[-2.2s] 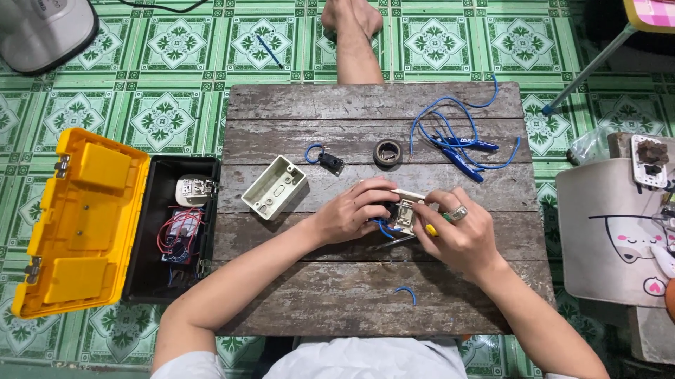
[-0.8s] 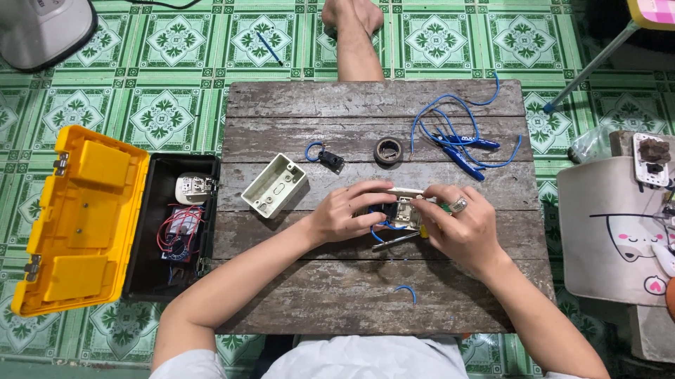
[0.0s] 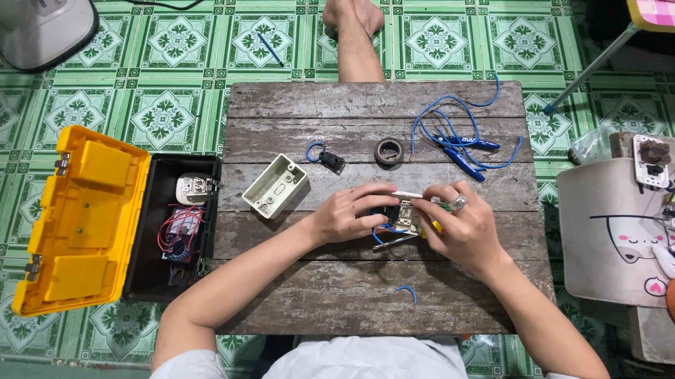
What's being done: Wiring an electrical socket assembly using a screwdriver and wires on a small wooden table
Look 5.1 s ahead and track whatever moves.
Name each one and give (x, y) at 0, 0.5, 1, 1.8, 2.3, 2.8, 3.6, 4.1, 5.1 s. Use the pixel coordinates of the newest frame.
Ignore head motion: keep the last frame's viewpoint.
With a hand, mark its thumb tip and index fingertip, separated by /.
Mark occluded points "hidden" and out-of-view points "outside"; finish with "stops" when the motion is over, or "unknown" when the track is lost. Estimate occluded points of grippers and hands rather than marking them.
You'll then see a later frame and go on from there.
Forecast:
small green-handled screwdriver: (438, 201) (436, 203) (435, 203) (434, 206) (432, 204) (432, 204) (445, 202) (444, 220) (436, 226)
left hand: (391, 225)/(389, 217) (390, 223)/(387, 216) (389, 222)/(387, 215) (388, 225)/(387, 216) (388, 223)/(387, 215) (389, 223)/(388, 215) (391, 217)/(386, 205) (393, 223)/(389, 201) (385, 201)/(390, 198)
right hand: (418, 204)/(416, 204) (421, 201)/(417, 203) (421, 201)/(417, 201) (418, 203)/(414, 203) (421, 203)/(413, 201) (423, 203)/(415, 202) (436, 193)/(428, 187) (414, 205)/(408, 179) (411, 210)/(404, 182)

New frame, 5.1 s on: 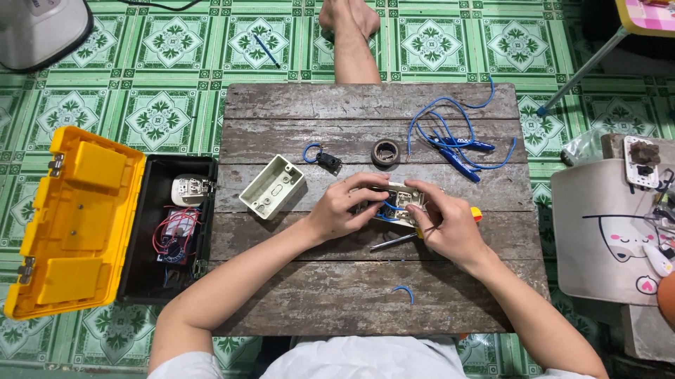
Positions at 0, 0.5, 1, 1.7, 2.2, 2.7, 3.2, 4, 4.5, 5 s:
small green-handled screwdriver: (435, 224) (432, 229) (431, 230) (430, 246) (416, 247) (410, 249) (424, 248) (432, 216) (428, 202) (434, 204)
left hand: (384, 199)/(389, 196) (383, 201)/(390, 197) (383, 210)/(390, 188) (390, 221)/(398, 197) (392, 221)/(399, 205) (393, 220)/(398, 207) (392, 221)/(399, 207) (390, 217)/(397, 204) (387, 210)/(396, 196) (388, 213)/(389, 204)
right hand: (410, 208)/(403, 180) (410, 209)/(405, 182) (409, 212)/(401, 187) (408, 218)/(405, 219) (405, 215)/(398, 213) (400, 221)/(393, 212) (409, 218)/(403, 219) (407, 219)/(406, 199) (428, 201)/(423, 203) (423, 202)/(417, 206)

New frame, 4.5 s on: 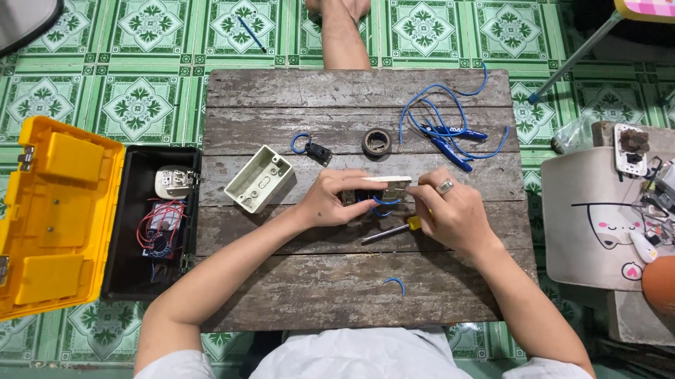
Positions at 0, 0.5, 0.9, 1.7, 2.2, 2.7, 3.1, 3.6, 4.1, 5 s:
left hand: (376, 199)/(385, 186) (377, 202)/(378, 193) (377, 203)/(370, 196) (377, 204)/(370, 196) (377, 201)/(373, 196) stops
right hand: (418, 190)/(413, 192) (413, 191)/(407, 195) (413, 190)/(407, 195) (410, 187)/(405, 193) (409, 187)/(405, 191) (407, 189)/(402, 190) (408, 191)/(400, 189) (411, 190)/(397, 189) (409, 192)/(398, 192) (409, 191)/(400, 193)

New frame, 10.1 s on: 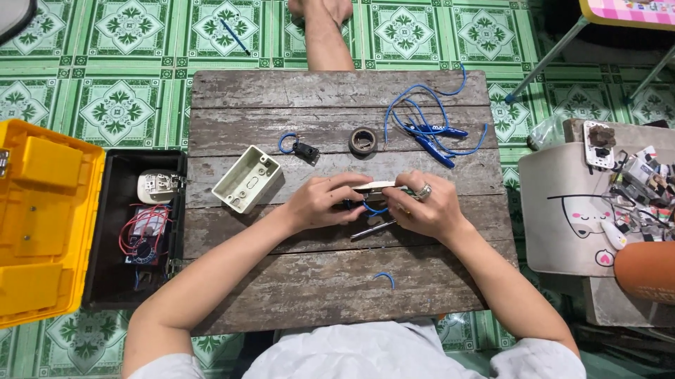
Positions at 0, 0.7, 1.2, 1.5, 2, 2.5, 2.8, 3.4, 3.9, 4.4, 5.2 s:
left hand: (362, 204)/(359, 197) (362, 195)/(361, 178) (363, 195)/(367, 183) stops

